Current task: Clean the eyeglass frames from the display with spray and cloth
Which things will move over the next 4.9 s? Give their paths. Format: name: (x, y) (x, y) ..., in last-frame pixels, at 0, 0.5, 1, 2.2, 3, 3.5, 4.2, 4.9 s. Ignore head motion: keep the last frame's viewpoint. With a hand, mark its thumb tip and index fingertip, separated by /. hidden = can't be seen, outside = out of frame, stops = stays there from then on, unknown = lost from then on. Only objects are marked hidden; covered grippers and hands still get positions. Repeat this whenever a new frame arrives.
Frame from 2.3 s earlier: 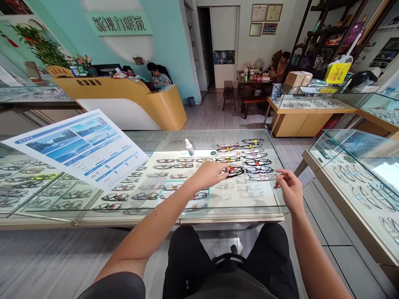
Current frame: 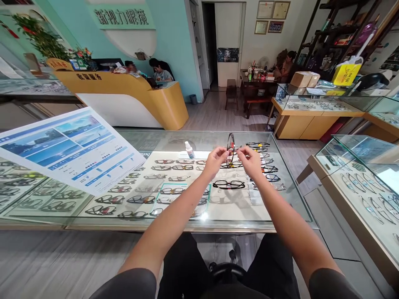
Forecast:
thin round eyeglasses with red tag: (231, 149) (232, 152) (232, 150) (222, 143) (231, 145) (234, 150) (241, 147) (240, 145)
small white spray bottle: (190, 150) (190, 150) (190, 150) (190, 150) (190, 150) (190, 150) (189, 147) (206, 146)
left hand: (230, 151)/(227, 152) (231, 154)/(231, 154) (229, 152)/(228, 153) (223, 149)/(222, 148) (228, 152)/(227, 152) (233, 157)/(231, 155) (194, 146)/(181, 140) (207, 139)/(209, 147)
right hand: (238, 152)/(237, 155) (233, 155)/(234, 157) (235, 154)/(238, 156) (230, 164)/(223, 155) (243, 151)/(246, 136) (229, 163)/(227, 155) (234, 157)/(230, 148) (234, 157)/(229, 148)

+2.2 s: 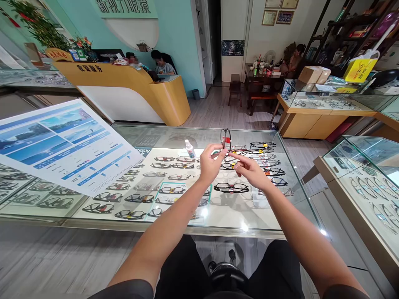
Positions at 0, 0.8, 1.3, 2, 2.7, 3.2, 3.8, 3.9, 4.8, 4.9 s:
thin round eyeglasses with red tag: (226, 144) (235, 146) (238, 151) (247, 148) (246, 147) (237, 156) (234, 160) (238, 157) (245, 149) (244, 149)
small white spray bottle: (190, 149) (190, 149) (190, 149) (189, 147) (207, 147) (213, 154) (219, 157) (221, 157) (196, 142) (195, 144)
left hand: (226, 150)/(225, 149) (232, 154)/(231, 153) (237, 159)/(235, 157) (195, 146)/(181, 139) (209, 138)/(211, 147) (210, 139)/(217, 160) (220, 147)/(223, 162) (222, 148)/(223, 163) (200, 148)/(198, 145) (199, 149)/(196, 147)
right hand: (234, 168)/(226, 157) (249, 154)/(253, 137) (232, 165)/(231, 157) (239, 160)/(234, 149) (239, 160)/(233, 149) (234, 164)/(227, 160) (232, 167)/(224, 165) (235, 163)/(227, 161) (242, 155)/(234, 152) (242, 156)/(234, 152)

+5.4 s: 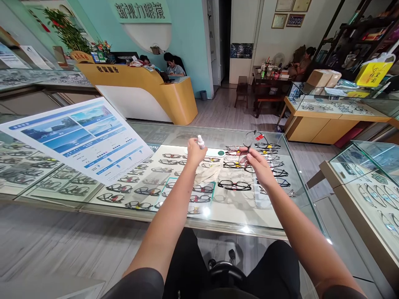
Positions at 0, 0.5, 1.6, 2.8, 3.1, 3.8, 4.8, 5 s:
thin round eyeglasses with red tag: (249, 147) (248, 150) (247, 150) (243, 155) (240, 158) stops
beige cleaning cloth: (209, 172) (209, 172) (197, 181) (227, 145) (227, 147) (226, 154) (228, 150) (228, 149)
left hand: (205, 148)/(198, 141) (201, 185)/(200, 180) (194, 183)/(189, 178) (228, 143)/(227, 144) (228, 143)/(226, 147) (229, 145)/(226, 147) (226, 143)/(230, 144) (225, 147)/(232, 145)
right hand: (247, 154)/(239, 151) (245, 157)/(237, 153) (245, 157)/(237, 154) (241, 160)/(234, 159) (238, 163)/(231, 164) stops

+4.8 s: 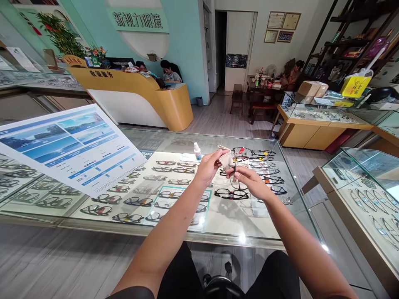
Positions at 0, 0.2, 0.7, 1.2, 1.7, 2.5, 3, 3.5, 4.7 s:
beige cleaning cloth: (225, 159) (225, 158) (229, 160) (229, 163) (230, 162) (230, 162) (229, 166) (230, 168) (231, 170)
left hand: (223, 151)/(227, 152) (222, 155)/(229, 153) (233, 160)/(227, 154) (237, 163)/(231, 165) (235, 161)/(236, 159) (236, 162)/(233, 152) (238, 168)/(234, 164) (231, 156)/(230, 166) (232, 164)/(231, 165)
right hand: (234, 173)/(227, 174) (234, 173)/(227, 175) (235, 174)/(227, 177) (236, 173)/(229, 179) (239, 170)/(231, 174) (239, 171)/(232, 174) (237, 174)/(230, 181) (237, 174)/(232, 184) (240, 172)/(236, 182)

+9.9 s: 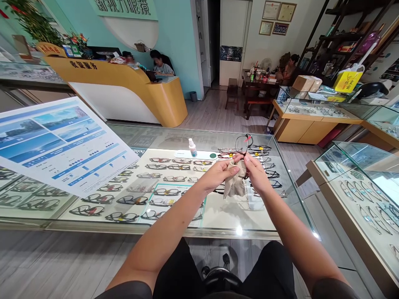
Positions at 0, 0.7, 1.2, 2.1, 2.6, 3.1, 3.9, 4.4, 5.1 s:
left hand: (241, 169)/(241, 170) (244, 175)/(241, 172) (243, 171)/(239, 174) (242, 171)/(241, 169) (244, 175)/(244, 163) (247, 176)/(245, 164) (246, 168)/(243, 161) (240, 165)/(246, 160) (239, 162)/(244, 161)

